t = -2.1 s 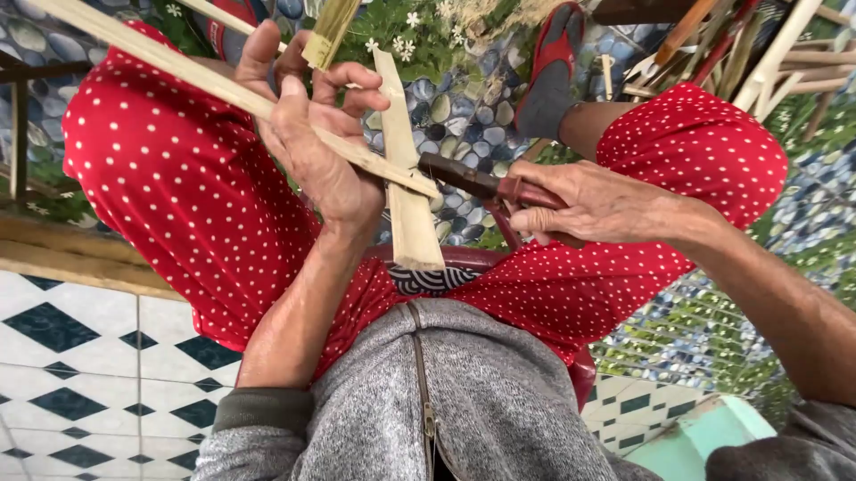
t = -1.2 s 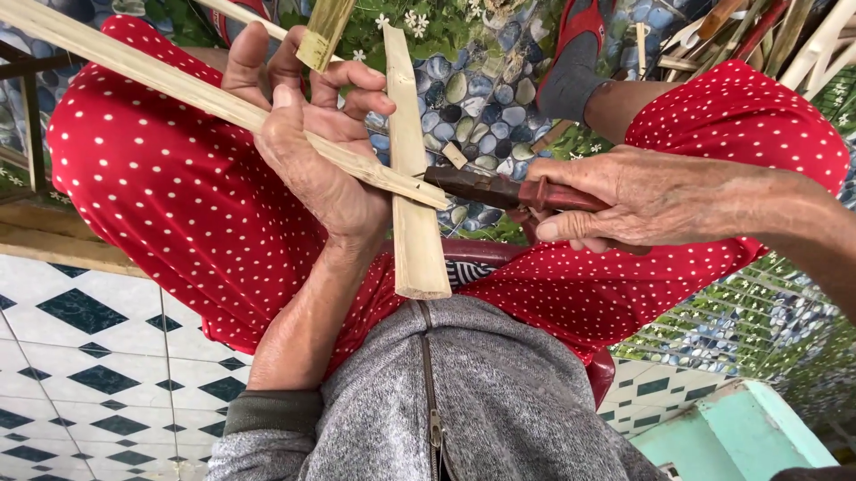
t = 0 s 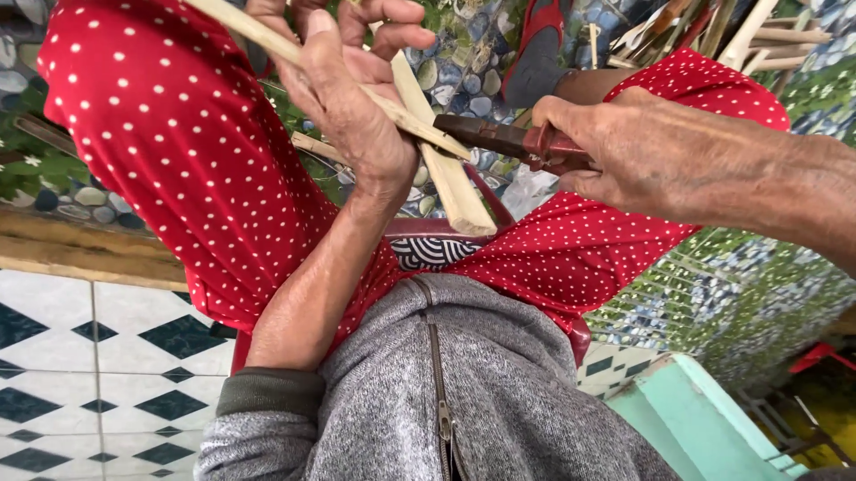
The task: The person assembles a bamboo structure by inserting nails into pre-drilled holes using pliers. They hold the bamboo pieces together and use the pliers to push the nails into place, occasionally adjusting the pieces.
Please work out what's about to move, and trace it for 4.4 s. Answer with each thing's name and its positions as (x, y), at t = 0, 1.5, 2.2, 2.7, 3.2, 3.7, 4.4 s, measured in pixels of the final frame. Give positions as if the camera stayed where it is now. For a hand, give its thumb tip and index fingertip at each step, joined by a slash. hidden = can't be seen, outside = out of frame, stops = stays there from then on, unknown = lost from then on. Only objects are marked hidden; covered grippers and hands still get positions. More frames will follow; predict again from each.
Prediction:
bamboo slat frame: (395, 112) (408, 101) (410, 105) (409, 101) (409, 100) (411, 98) (434, 78)
red-handled pliers: (531, 143) (529, 155) (531, 134) (521, 138) (497, 162) (531, 111) (554, 47)
left hand: (322, 18)/outside (337, 0)/outside (335, 1)/outside outside outside outside outside
right hand: (564, 186)/(547, 152) (552, 182)/(539, 169) (512, 160)/(545, 121) (523, 154)/(517, 115) (507, 185)/(500, 140) (518, 140)/(522, 107) (529, 78)/(538, 41)

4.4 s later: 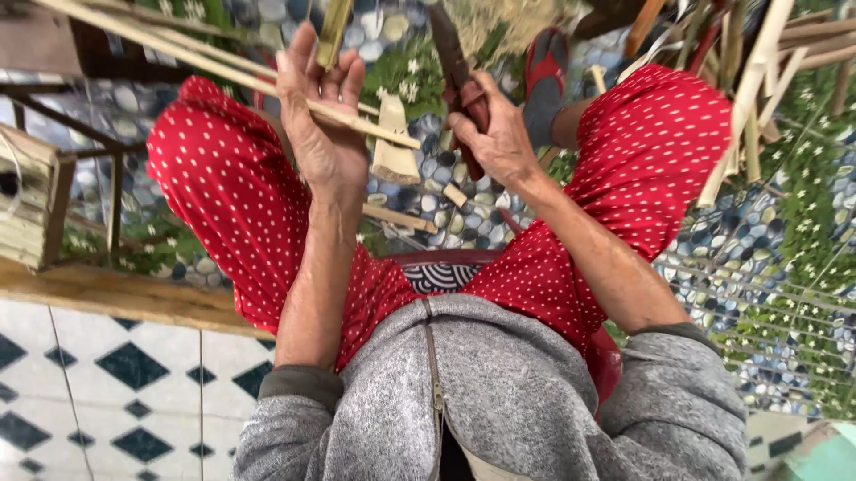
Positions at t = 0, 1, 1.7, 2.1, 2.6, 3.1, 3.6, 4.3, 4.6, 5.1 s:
bamboo slat frame: (364, 127) (363, 119) (359, 119) (360, 117) (363, 113) (366, 118) (367, 117) (371, 107) (369, 106) (369, 93)
red-handled pliers: (464, 90) (453, 76) (450, 19) (417, 3) outside (426, 2) outside (426, 0) outside outside
left hand: (278, 72)/(304, 32) (310, 65)/(348, 40) (333, 67)/(352, 39) (316, 59)/(357, 41) (329, 63)/(361, 55) (356, 75)/(361, 55) (357, 73)/(360, 59) (352, 84)/(354, 67) (346, 76)/(349, 80) (345, 63)/(348, 66)
right hand: (449, 116)/(453, 89) (442, 100)/(442, 74) (429, 46)/outside (406, 45)/(391, 3) (411, 37)/(393, 2) (409, 39)/outside (409, 42)/outside (409, 41)/outside (412, 35)/outside (420, 33)/(406, 6)

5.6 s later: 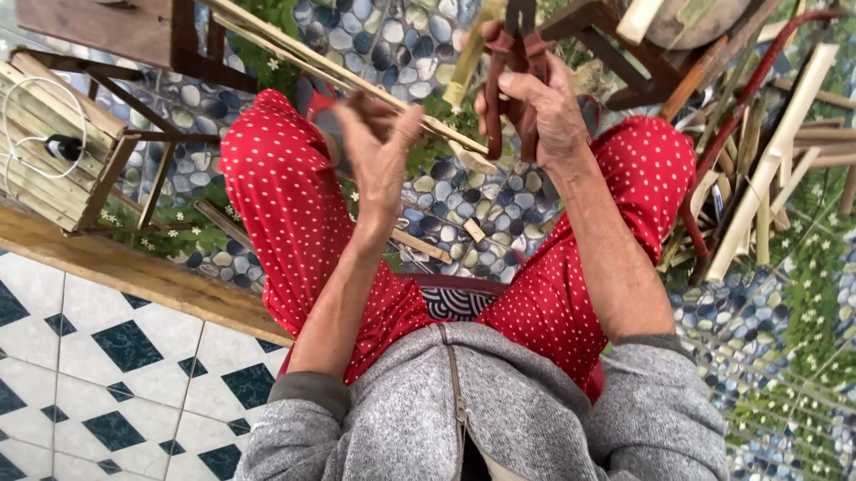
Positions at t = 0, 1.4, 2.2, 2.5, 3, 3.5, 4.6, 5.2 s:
bamboo slat frame: (435, 126) (445, 134) (447, 132) (446, 129) (442, 135) (437, 147) (434, 155) (431, 155)
red-handled pliers: (516, 51) (515, 118) (525, 175) (527, 184) (550, 123) (516, 144) (513, 144) (512, 185)
left hand: (415, 107)/(374, 96) (457, 68)/(440, 54) (465, 49)/(443, 55) (465, 46)/(453, 56) (461, 62)/(442, 46) (454, 63)/(442, 47) (443, 89)/(427, 62) (440, 89)/(425, 61)
right hand: (500, 74)/(485, 39) (507, 96)/(499, 76) (535, 175)/(529, 160) (535, 188)/(532, 160) (536, 132)/(555, 121) (520, 163)/(522, 151) (534, 134)/(519, 143) (538, 192)/(523, 180)

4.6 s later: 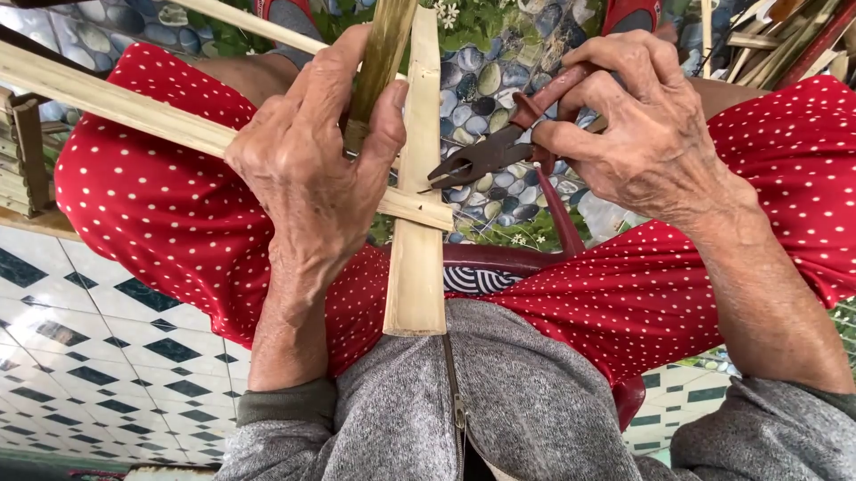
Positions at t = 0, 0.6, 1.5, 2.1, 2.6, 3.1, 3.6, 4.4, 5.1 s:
red-handled pliers: (527, 131) (527, 169) (530, 180) (530, 174) (537, 173) (526, 175) (526, 163) (531, 186) (532, 188)
left hand: (397, 75)/(356, 30) (391, 75)/(351, 30) (393, 71)/(355, 28) (394, 64)/(365, 21) (388, 64)/(358, 17) (390, 63)/(354, 17) (387, 55)/(355, 8) (383, 48)/(344, 4) (381, 41)/(366, 32)
right hand: (562, 116)/(537, 126) (564, 181)/(543, 163) (544, 201)/(543, 198) (548, 205)/(561, 203) (553, 204)/(567, 199) (545, 210)/(557, 193) (537, 191)/(549, 174) (548, 225)/(561, 200) (547, 218)/(548, 200)

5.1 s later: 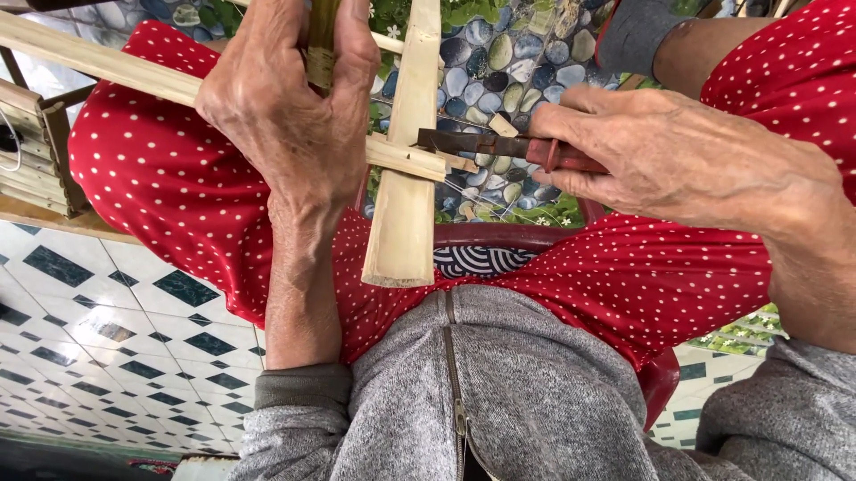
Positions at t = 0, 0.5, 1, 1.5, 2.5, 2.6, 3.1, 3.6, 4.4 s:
bamboo slat frame: (383, 154) (382, 156) (394, 147) (406, 139) (199, 34) (236, 46) (410, 127) (398, 145) (378, 148)
red-handled pliers: (532, 150) (530, 144) (541, 142) (548, 127) (563, 83) (564, 112) (549, 116) (540, 102) (535, 115)
left hand: outside outside/(335, 6) (353, 6)/(336, 33) outside/(340, 6) outside outside outside outside outside
right hand: (550, 181)/(550, 163) (540, 164)/(540, 135) (548, 164)/(568, 158) (560, 126)/(576, 102) (570, 126)/(573, 91) (551, 153)/(559, 133) (577, 129)/(586, 120) (570, 85)/(559, 52) (522, 152)/(544, 135)

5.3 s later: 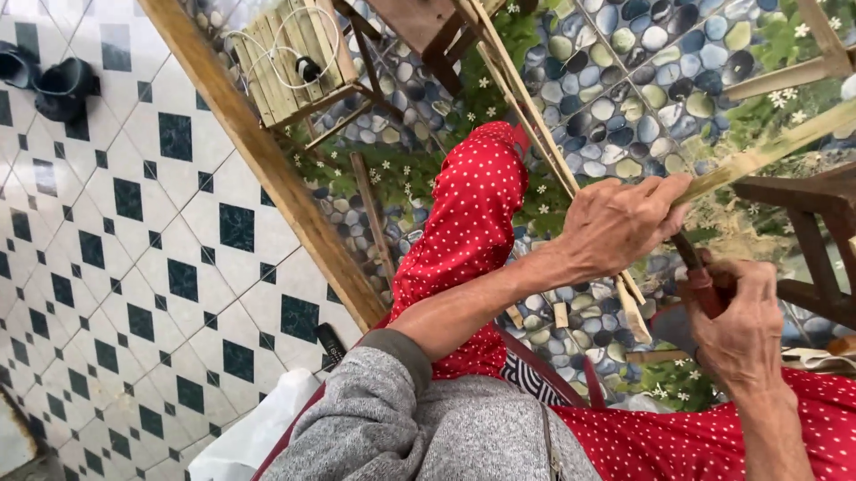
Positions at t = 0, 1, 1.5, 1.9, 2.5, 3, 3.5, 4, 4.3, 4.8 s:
bamboo slat frame: (562, 174) (637, 267) (640, 265) (641, 264) (649, 262) (648, 267) (649, 268) (650, 265) (640, 270) (632, 277)
red-handled pliers: (698, 277) (724, 294) (714, 293) (716, 288) (714, 274) (703, 264) (692, 278) (684, 321) (676, 325) (689, 323)
right hand: (687, 289)/(722, 266) (745, 287)/(741, 301) (724, 277)/(730, 292) (746, 274)/(739, 285) (739, 244)/(733, 250) (743, 235)/(730, 232) (709, 269)/(709, 249) (684, 326)/(662, 304) (680, 327)/(661, 324) (681, 331)/(692, 338)

